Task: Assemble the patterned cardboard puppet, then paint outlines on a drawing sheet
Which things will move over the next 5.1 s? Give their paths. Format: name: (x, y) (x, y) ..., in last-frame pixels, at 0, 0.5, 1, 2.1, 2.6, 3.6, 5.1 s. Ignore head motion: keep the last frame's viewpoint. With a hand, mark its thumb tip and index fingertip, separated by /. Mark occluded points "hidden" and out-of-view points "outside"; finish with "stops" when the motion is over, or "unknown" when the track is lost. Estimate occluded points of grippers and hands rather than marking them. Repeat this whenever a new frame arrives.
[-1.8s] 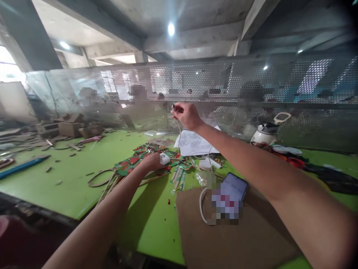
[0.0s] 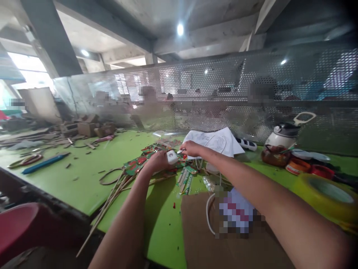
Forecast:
white power bank: (169, 158) (171, 155) (172, 156) (177, 159) (175, 159) (166, 163) (151, 173)
smartphone: (238, 210) (238, 210) (238, 210) (238, 210) (238, 210) (238, 210) (190, 149)
thick white phone cable: (208, 213) (208, 213) (208, 213) (208, 213) (208, 213) (208, 213) (193, 177)
left hand: (170, 167)/(168, 158) (170, 166)/(171, 151) (171, 167)/(172, 155) (175, 169)/(176, 159) (174, 170)/(175, 158) (172, 165)/(166, 160) (192, 165)/(178, 143)
right hand: (183, 154)/(181, 154) (182, 152)/(180, 153) (184, 153)/(182, 154) (186, 157)/(188, 158) (189, 154)/(191, 157) (256, 184)/(251, 183) (265, 171)/(258, 172)

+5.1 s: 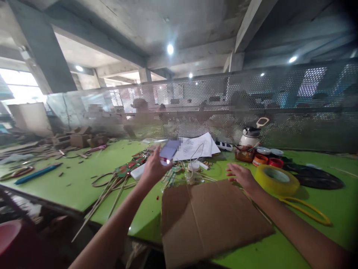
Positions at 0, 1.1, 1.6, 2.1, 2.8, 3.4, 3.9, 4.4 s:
smartphone: (169, 150) (151, 158) (148, 160) stops
thick white phone cable: (173, 173) (167, 181) (163, 180) (158, 180) stops
brown cardboard sheet: (210, 219) (210, 219) (210, 219) (211, 217) (211, 218) (202, 219) (168, 200) (168, 200)
left hand: (171, 163)/(160, 146) (153, 166)/(145, 156) (193, 162)/(195, 161) (202, 183)/(201, 188) (213, 194)/(205, 188) (214, 195)/(211, 191) (210, 193)/(205, 191) unknown
right hand: (228, 164)/(226, 166) (221, 172)/(220, 173) (222, 173)/(221, 174) (237, 185)/(236, 181) (230, 175)/(227, 177) (227, 177)/(226, 182) (204, 163)/(205, 168) (190, 163)/(194, 168)

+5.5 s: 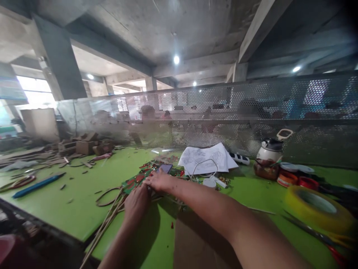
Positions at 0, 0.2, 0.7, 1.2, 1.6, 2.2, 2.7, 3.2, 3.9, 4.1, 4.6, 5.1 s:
thin white charging cable: (205, 161) (205, 161) (205, 161) (205, 161) (205, 161) (205, 161) (205, 161) (199, 157) (196, 162) (190, 164) (193, 167) (195, 168)
smartphone: (164, 169) (164, 169) (165, 168) (165, 169) (165, 170) (168, 176) stops
thick white phone cable: (174, 201) (174, 201) (174, 201) (174, 201) (165, 206) (157, 219) (174, 213) (153, 212) stops
round white lid: (209, 182) (209, 182) (209, 182) (209, 182) (209, 182) (209, 182) (209, 182) (209, 182) (208, 183) (233, 176) hidden hidden
left hand: (149, 189)/(148, 191) (149, 189)/(148, 192) (149, 193)/(150, 192) (149, 196)/(151, 194) (153, 200)/(152, 181) (187, 195)/(184, 187) (222, 196)/(225, 189) (187, 169)/(182, 158) (176, 158)/(177, 158) (172, 162)/(172, 162) (181, 166)/(181, 165) (202, 180)/(201, 183)
right hand: (151, 188)/(146, 186) (150, 189)/(147, 187) (152, 188)/(150, 189) (161, 190)/(151, 186) (164, 191)/(152, 185) unknown

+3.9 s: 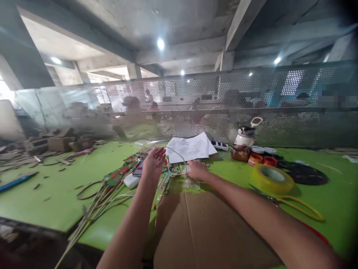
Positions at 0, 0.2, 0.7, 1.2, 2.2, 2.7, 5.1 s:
thin white charging cable: (175, 152) (171, 154) (175, 157) (177, 158) (177, 169) stops
drawing sheet with vehicle outlines: (189, 148) (189, 148) (188, 149) (188, 149) (227, 130) (242, 185) hidden
round white lid: (189, 170) (211, 162) hidden hidden (227, 165) stops
left hand: (156, 149)/(157, 149) (154, 153)/(154, 153) (162, 156)/(163, 156) (183, 167)/(182, 170) (200, 195)/(199, 194) (197, 207)/(192, 204) unknown
right hand: (186, 172)/(188, 164) (209, 166)/(209, 160) (208, 151)/(208, 153) (210, 148)/(209, 149) (237, 132)/(238, 128) (304, 209)/(300, 200) unknown

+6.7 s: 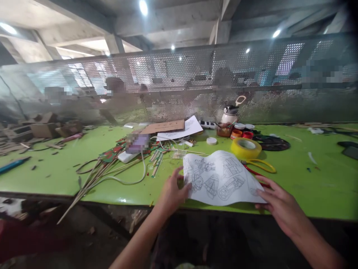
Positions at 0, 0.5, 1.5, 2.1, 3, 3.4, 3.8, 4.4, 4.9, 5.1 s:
drawing sheet with vehicle outlines: (219, 178) (219, 189) (208, 197) (206, 198) (211, 182) (205, 181) (204, 177) stops
left hand: (192, 188)/(185, 171) (186, 165)/(178, 157) (168, 188)/(171, 172) (170, 184)/(177, 178) (178, 171)/(181, 167) (176, 171)/(178, 166) (171, 171)/(176, 169) (207, 188)/(205, 175) (205, 184)/(202, 173) (201, 181)/(198, 170)
right hand: (255, 188)/(256, 179) (248, 194)/(243, 186) (243, 179)/(240, 176) (188, 159)/(182, 157) (205, 149)/(205, 148) (210, 174)/(206, 167) (211, 172)/(207, 167) (208, 170)/(205, 166) (211, 170)/(208, 167) (211, 169)/(208, 167)

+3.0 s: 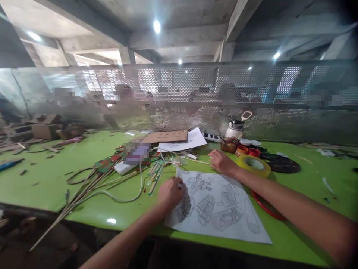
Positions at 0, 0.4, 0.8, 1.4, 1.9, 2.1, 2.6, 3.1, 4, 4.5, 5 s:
drawing sheet with vehicle outlines: (215, 204) (209, 202) (207, 198) stops
left hand: (179, 189)/(182, 184) (177, 189)/(179, 182) (172, 189)/(178, 187) (211, 214)/(209, 197) (210, 209)/(206, 194) (205, 204)/(201, 190) (205, 197)/(199, 185) (203, 191)/(198, 184) (201, 193)/(198, 185) stops
right hand: (209, 165)/(209, 164) (215, 196)/(210, 186) (216, 193)/(212, 187) (213, 191)/(209, 186) (216, 191)/(213, 186) (216, 190)/(213, 186) (215, 187)/(211, 185) (216, 180)/(213, 177) (247, 146)/(246, 149) (241, 135)/(241, 136) unknown

